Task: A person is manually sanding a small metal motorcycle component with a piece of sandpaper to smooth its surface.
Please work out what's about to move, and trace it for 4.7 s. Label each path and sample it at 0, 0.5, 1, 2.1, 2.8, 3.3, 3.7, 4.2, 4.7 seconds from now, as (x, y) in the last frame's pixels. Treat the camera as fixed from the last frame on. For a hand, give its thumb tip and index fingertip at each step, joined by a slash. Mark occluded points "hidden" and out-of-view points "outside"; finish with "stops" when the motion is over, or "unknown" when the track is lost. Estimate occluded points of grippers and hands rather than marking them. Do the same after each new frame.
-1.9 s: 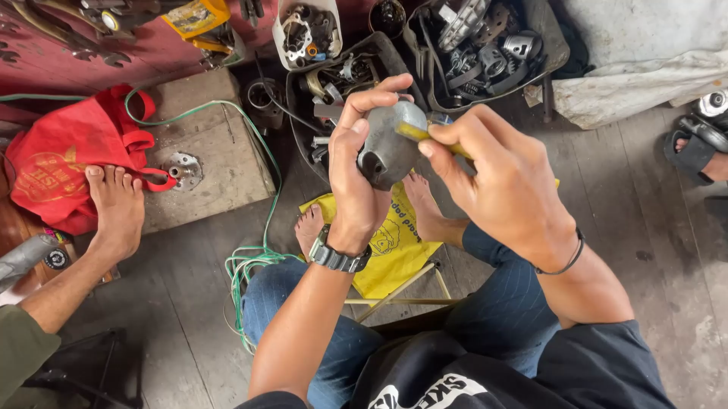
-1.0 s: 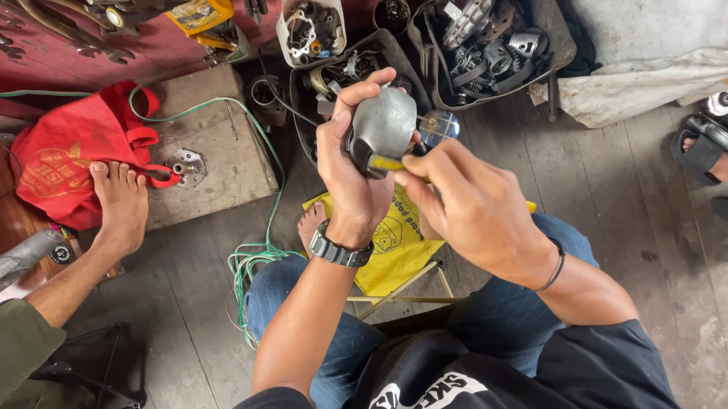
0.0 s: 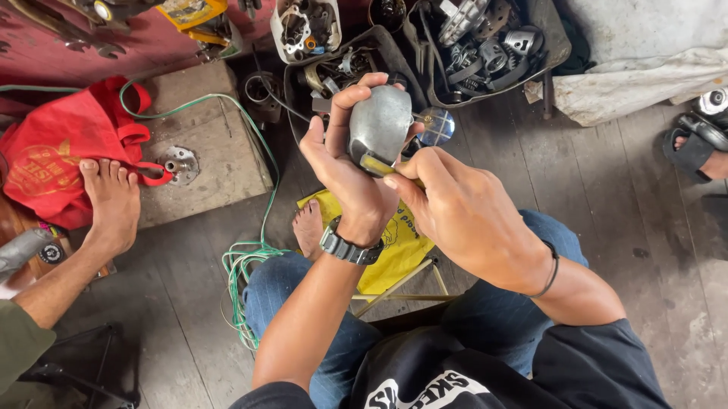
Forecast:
yellow-handled brush: (381, 167) (386, 169) (396, 170) (385, 159) (387, 161) (395, 162) (399, 166) (398, 166) (405, 153)
left hand: (321, 118)/(372, 101) (323, 115)/(373, 99) (323, 113)/(375, 97) (326, 112)/(372, 95) (324, 106)/(367, 97) (334, 113)/(366, 97) (349, 117)/(364, 96) stops
right hand: (395, 183)/(415, 182) (399, 184)/(420, 186) (412, 186)/(438, 192) (396, 174)/(419, 176) (400, 178)/(423, 180) (408, 180)/(434, 184) (412, 182)/(438, 186) (413, 181)/(440, 187) (414, 165)/(433, 166)

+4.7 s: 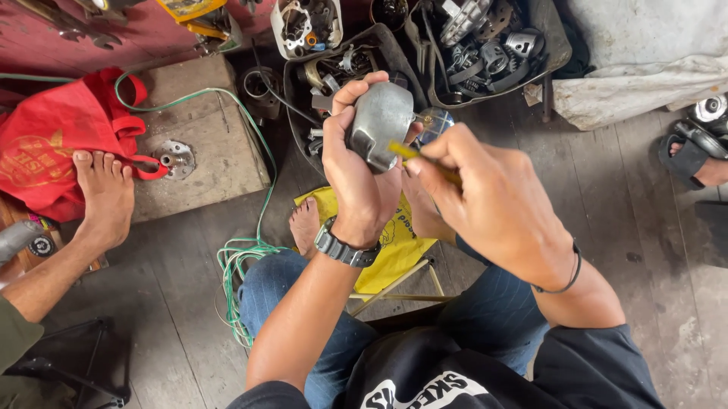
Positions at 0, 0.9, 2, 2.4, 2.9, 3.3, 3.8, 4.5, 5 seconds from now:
gray metal brake caliper: (381, 123) (381, 124) (384, 128) (383, 125) (388, 126) (389, 128) (393, 130) (393, 128) (396, 134)
yellow-handled brush: (408, 153) (392, 158) (397, 156) (401, 158) (400, 153) (405, 157) (402, 152) (414, 151) (416, 122)
left hand: (351, 112)/(367, 92) (351, 117)/(365, 99) (354, 119)/(371, 100) (356, 117)/(372, 99) (358, 116)/(374, 99) (360, 116)/(376, 103) (366, 120)/(380, 105) (365, 117)/(380, 103) (372, 118)/(387, 103)
right hand: (417, 166)/(437, 167) (403, 177)/(424, 176) (412, 172)/(434, 175) (409, 171)/(434, 176) (413, 169)/(436, 170) (418, 173)/(436, 174) (416, 168)/(433, 167) (429, 164)/(445, 166) (425, 130)/(443, 141)

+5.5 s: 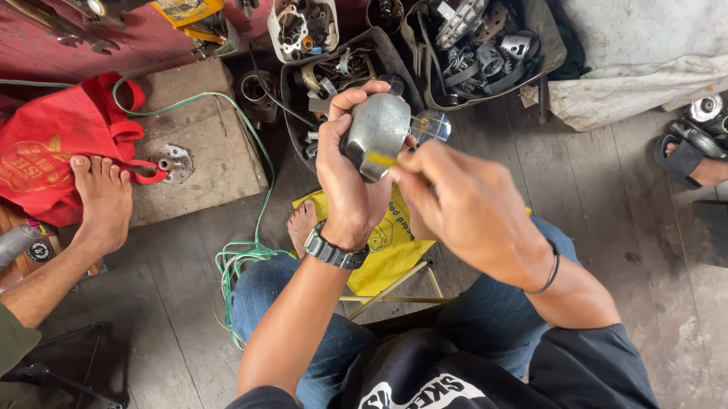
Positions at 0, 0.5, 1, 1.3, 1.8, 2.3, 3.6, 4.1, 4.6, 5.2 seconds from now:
gray metal brake caliper: (378, 133) (375, 132) (376, 132) (377, 133) (382, 137) (382, 137) (397, 146) (398, 150) (398, 147) (405, 150)
yellow-handled brush: (386, 160) (402, 139) (381, 170) (390, 161) (411, 135) (403, 153) (454, 156) (472, 132) (461, 146) (477, 134)
left hand: (349, 116)/(364, 101) (346, 118)/(361, 102) (345, 114)/(362, 102) (349, 115)/(364, 103) (356, 120)/(373, 108) (337, 118)/(378, 81) (359, 119)/(405, 100) (370, 122)/(408, 107) (375, 116)/(412, 106) (387, 122)/(418, 112)
right hand: (397, 178)/(414, 180) (416, 153)/(430, 155) (395, 184)/(410, 184) (403, 178)/(416, 173) (422, 149)/(438, 151) (408, 159)/(429, 160) (415, 171)/(441, 155) (429, 163)/(465, 128) (416, 173)/(462, 143) (427, 159)/(475, 133)

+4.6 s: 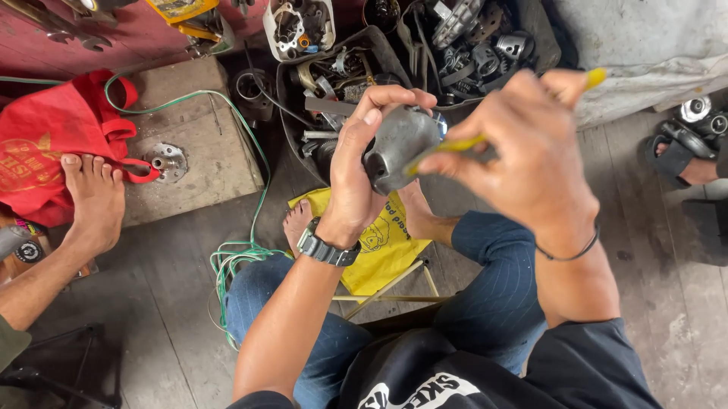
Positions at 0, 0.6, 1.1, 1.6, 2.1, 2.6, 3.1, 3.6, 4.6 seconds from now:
yellow-handled brush: (462, 144) (478, 132) (463, 146) (467, 144) (478, 129) (464, 146) (468, 140) (479, 128) (483, 127)
left hand: (377, 114)/(413, 104) (389, 120)/(419, 111) (392, 121)/(418, 108) (398, 122)/(416, 109) (400, 127)/(416, 107) (400, 130)/(413, 108) (399, 130)/(412, 105) (398, 128)/(413, 105) (392, 127)/(405, 104)
right hand: (417, 172)/(462, 141) (428, 158)/(476, 132) (413, 175)/(460, 146) (416, 173)/(463, 145) (427, 156)/(471, 131) (415, 177)/(460, 149) (417, 167)/(463, 142) (428, 158)/(470, 132) (430, 155)/(478, 129)

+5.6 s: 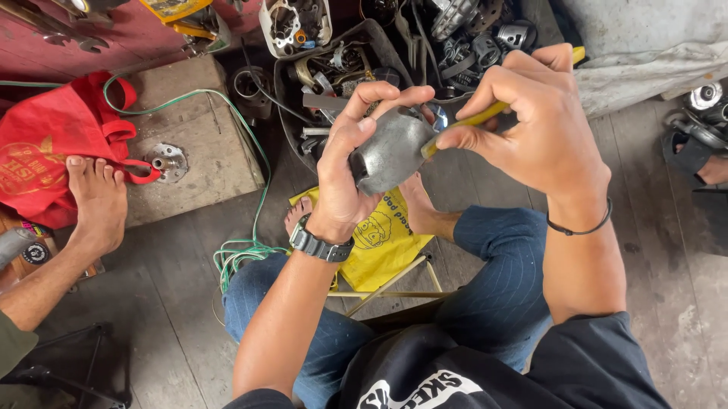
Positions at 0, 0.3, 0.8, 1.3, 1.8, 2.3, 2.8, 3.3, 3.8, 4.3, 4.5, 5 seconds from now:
gray metal brake caliper: (391, 149) (392, 149) (392, 153) (391, 153) (393, 154) (395, 150) (399, 150) (399, 148) (398, 147) (405, 148) stops
yellow-handled brush: (481, 117) (482, 117) (473, 134) (475, 129) (472, 130) (470, 129) (460, 140) (478, 119) (459, 144) (484, 115) (459, 150) (473, 132)
left hand: (373, 123)/(394, 101) (371, 122)/(394, 100) (372, 128)/(397, 103) (373, 125)/(397, 101) (378, 130)/(400, 102) (379, 128)/(395, 98) (387, 130)/(403, 102) (388, 127)/(404, 101) (380, 123)/(406, 100) (387, 128)/(414, 105) (386, 130)/(416, 107) (380, 170)/(415, 112)
right hand: (428, 153)/(469, 131) (435, 147)/(472, 126) (428, 172)/(458, 142) (433, 165)/(467, 136) (426, 167)/(464, 138) (421, 164)/(466, 137) (413, 171)/(461, 139) (425, 147)/(469, 123) (405, 174)/(456, 147) (430, 141)/(477, 120) (407, 180)/(456, 152) (420, 166)/(464, 141)

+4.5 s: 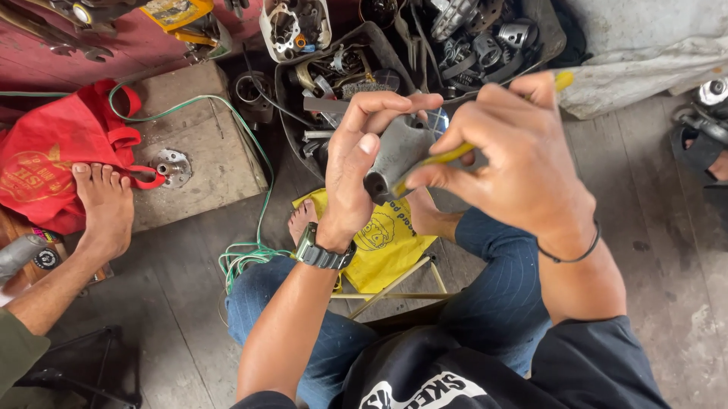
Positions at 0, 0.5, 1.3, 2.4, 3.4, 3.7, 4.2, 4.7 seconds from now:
gray metal brake caliper: (399, 155) (400, 153) (382, 147) (384, 131) stops
yellow-handled brush: (453, 155) (467, 136) (425, 133) (425, 144) (442, 137) (443, 136) (466, 118) (462, 117)
left hand: (375, 137)/(407, 113) (368, 177)/(407, 118) (340, 145)/(373, 68) (317, 88)/(400, 61) (350, 131)/(375, 91) (349, 129)/(376, 88) (349, 134)/(380, 92) (349, 133)/(379, 94)
right hand: (402, 185)/(451, 156) (414, 171)/(458, 145) (386, 198)/(382, 86) (383, 151)/(396, 106) (413, 108)/(451, 143) (417, 108)/(454, 142) (435, 90)/(478, 129) (428, 89)/(467, 126)

